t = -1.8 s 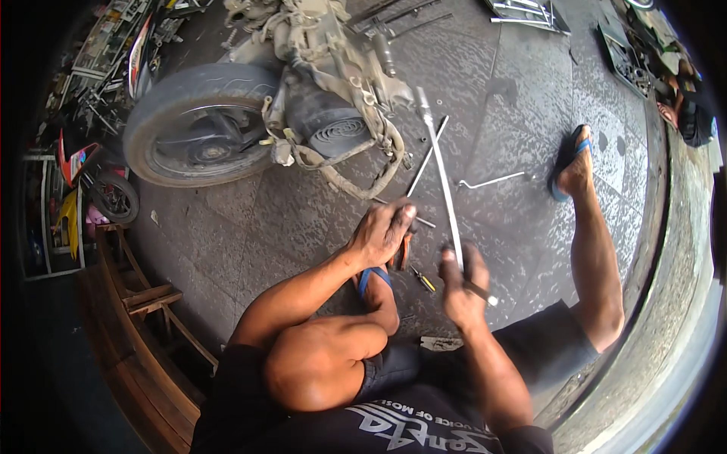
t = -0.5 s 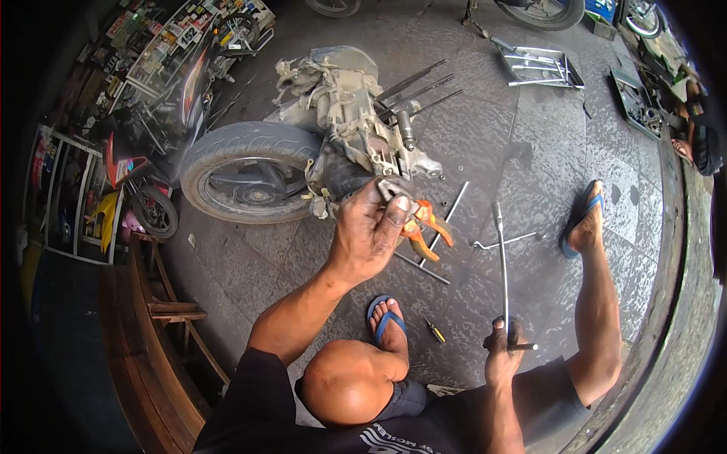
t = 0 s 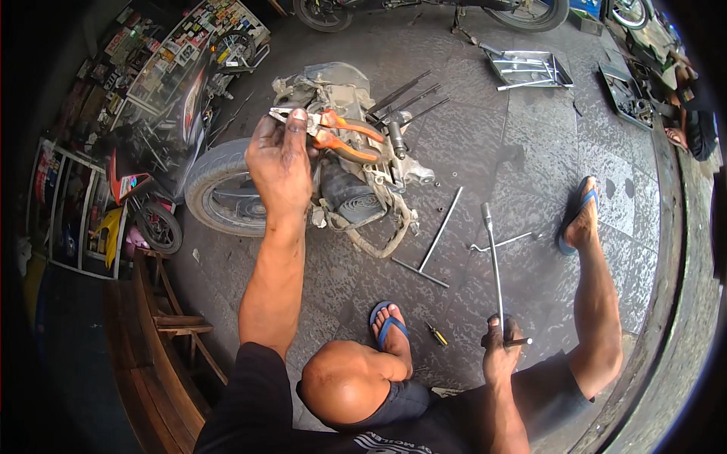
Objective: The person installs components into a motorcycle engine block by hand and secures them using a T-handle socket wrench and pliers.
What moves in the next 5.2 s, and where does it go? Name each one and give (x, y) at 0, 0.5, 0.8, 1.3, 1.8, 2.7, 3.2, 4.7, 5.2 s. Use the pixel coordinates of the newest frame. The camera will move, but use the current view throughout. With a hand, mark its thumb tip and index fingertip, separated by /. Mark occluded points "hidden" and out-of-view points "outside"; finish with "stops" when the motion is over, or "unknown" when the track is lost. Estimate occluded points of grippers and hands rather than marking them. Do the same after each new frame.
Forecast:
long T-handle socket wrench: (496, 276) (496, 276) (506, 277) (518, 270) (563, 250) (532, 236) (526, 244) (504, 277) (504, 288)
orange-handled pliers: (329, 131) (344, 116) (362, 121) (476, 208) (538, 291) (505, 269) (429, 197) (396, 158) (388, 153)
left hand: (297, 113)/(302, 113) (319, 103)/(309, 110) (336, 114)/(330, 118) (457, 198)/(449, 198) (529, 309)/(530, 312) (512, 284)/(516, 290) (440, 214)/(446, 208) (422, 173)/(412, 170) (419, 175)/(420, 167)
right hand: (497, 316)/(491, 326) (495, 321)/(490, 332) (503, 322)/(497, 330) (525, 310)/(505, 310) (556, 280)/(546, 279) (531, 255)/(520, 268) (533, 259)/(524, 263) (517, 302)/(511, 309) (507, 300)/(502, 306)

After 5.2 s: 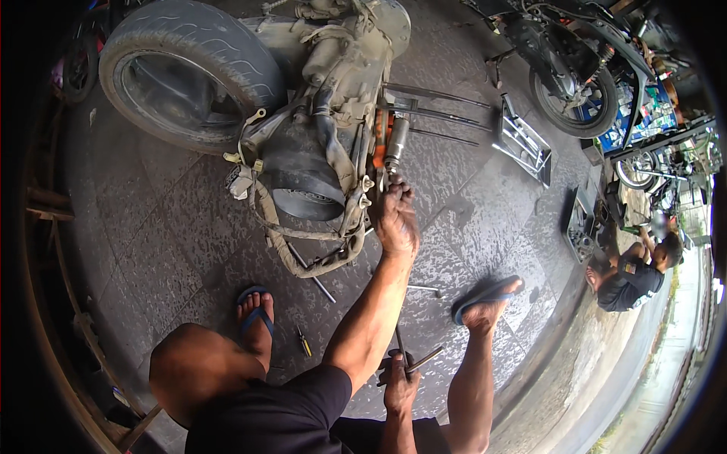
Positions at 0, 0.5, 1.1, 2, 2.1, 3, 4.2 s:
long T-handle socket wrench: (400, 339) (413, 323) (436, 292) (394, 266) (391, 268) (374, 261) (369, 268)
orange-handled pliers: (379, 150) (383, 136) (385, 123) (389, 116) stops
left hand: (387, 191)/(392, 181) (367, 183)/(385, 161) (369, 157)/(381, 140) (372, 165)/(401, 136) (378, 173)/(409, 142) (375, 179)/(401, 141) (384, 174)/(408, 141)
right hand: (400, 354)/(390, 355) (418, 356)/(403, 353) (442, 365)/(419, 346) (388, 346)/(396, 326) (372, 345)/(389, 321) (359, 355)/(341, 340) (347, 349)/(361, 333)

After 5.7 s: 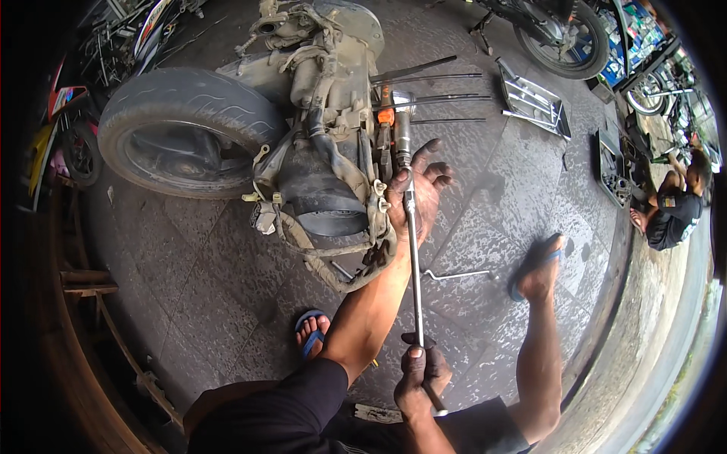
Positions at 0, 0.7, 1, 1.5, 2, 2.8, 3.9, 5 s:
long T-handle socket wrench: (415, 269) (400, 266) (392, 252) (385, 249) (381, 247) (401, 240) (388, 252) (382, 234)
left hand: (401, 174)/(416, 135) (380, 176)/(410, 146) (406, 367)/(420, 349) (408, 378)/(399, 366) (379, 381)/(377, 361) (391, 370)/(391, 353) (410, 448)/(418, 429) (354, 387)/(358, 362)
right hand: (415, 346)/(409, 337) (400, 351)/(399, 340) (407, 352)/(423, 317) (464, 350)/(478, 326) (400, 352)/(411, 355) (418, 339)/(403, 316) (382, 346)/(400, 350) (389, 342)/(408, 348)

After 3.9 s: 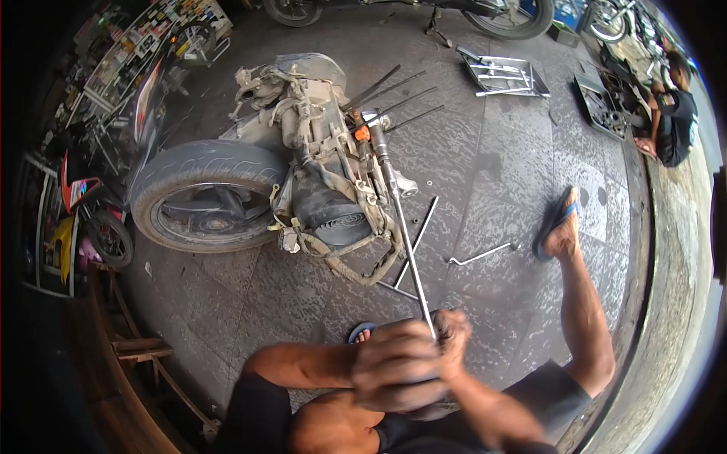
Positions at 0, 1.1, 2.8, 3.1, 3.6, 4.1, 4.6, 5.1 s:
long T-handle socket wrench: (409, 250) (400, 235) (447, 292) stops
left hand: (440, 404)/(443, 383) (389, 362)/(389, 339) (307, 112)/(277, 97) (305, 127)/(273, 127) (298, 131)/(277, 129) (310, 92)/(287, 92) (221, 294)/(220, 284) (320, 374)/(322, 377)
right hand: (412, 325)/(430, 326) (418, 320)/(436, 322) (449, 101)/(446, 88) (431, 102)/(429, 88) unknown

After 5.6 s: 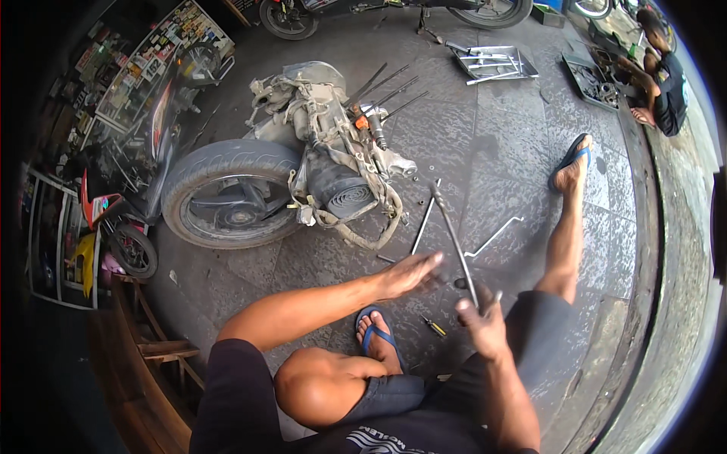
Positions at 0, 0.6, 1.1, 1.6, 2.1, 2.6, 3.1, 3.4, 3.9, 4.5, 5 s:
long T-handle socket wrench: (458, 247) (406, 208) (408, 200) (401, 208) (408, 214) (399, 213) (407, 209) stops
left hand: (438, 260)/(440, 276) (413, 213)/(424, 225) (445, 302)/(454, 290) (420, 293)/(410, 273) (439, 291)/(411, 303) (401, 305)/(397, 294) (527, 294)/(521, 264) (417, 305)/(407, 290) (415, 319)/(407, 292) (496, 283)/(489, 250) (417, 224)/(415, 236)
right hand: (467, 294)/(462, 287) (423, 274)/(430, 264) (420, 283)/(432, 274) (435, 267)/(428, 260) (483, 226)/(482, 218) (426, 277)/(437, 278) (435, 291)/(415, 280) (426, 274)/(421, 280) (426, 278)/(443, 282) (423, 290)/(435, 277) (425, 274)/(430, 267)

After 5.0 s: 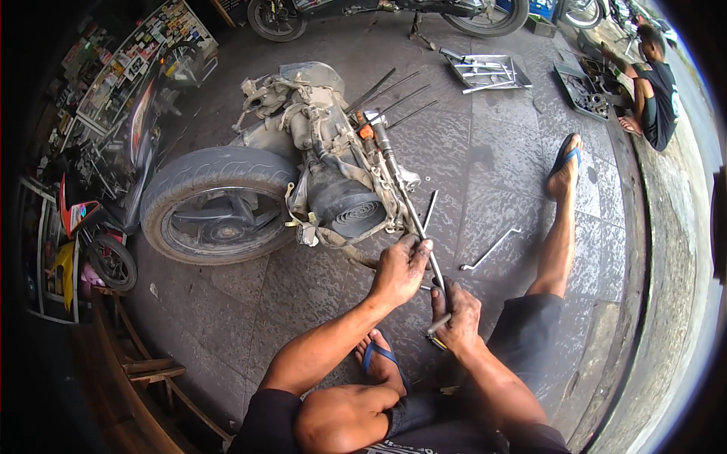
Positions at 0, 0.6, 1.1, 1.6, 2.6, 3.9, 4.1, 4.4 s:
long T-handle socket wrench: (417, 226) (411, 234) (414, 224) (410, 225) (400, 251) (420, 245) (433, 233) (432, 230)
second steel socket wrench: (490, 86) (490, 86) (490, 86) (490, 86) (490, 86) (552, 133) (587, 136) (584, 270)
left hand: (429, 243)/(425, 255) (412, 336)/(416, 287) (425, 344)/(448, 303) (462, 326)/(473, 297) (441, 322)/(446, 311) (466, 317)/(458, 315) (477, 296)/(468, 305) (483, 285)/(479, 288)
right hand: (436, 294)/(441, 287) (434, 305)/(437, 281) (437, 309)/(441, 300) (420, 318)/(441, 299) (535, 133)/(539, 143) (558, 63)/(559, 74) (604, 49)/(585, 44) unknown

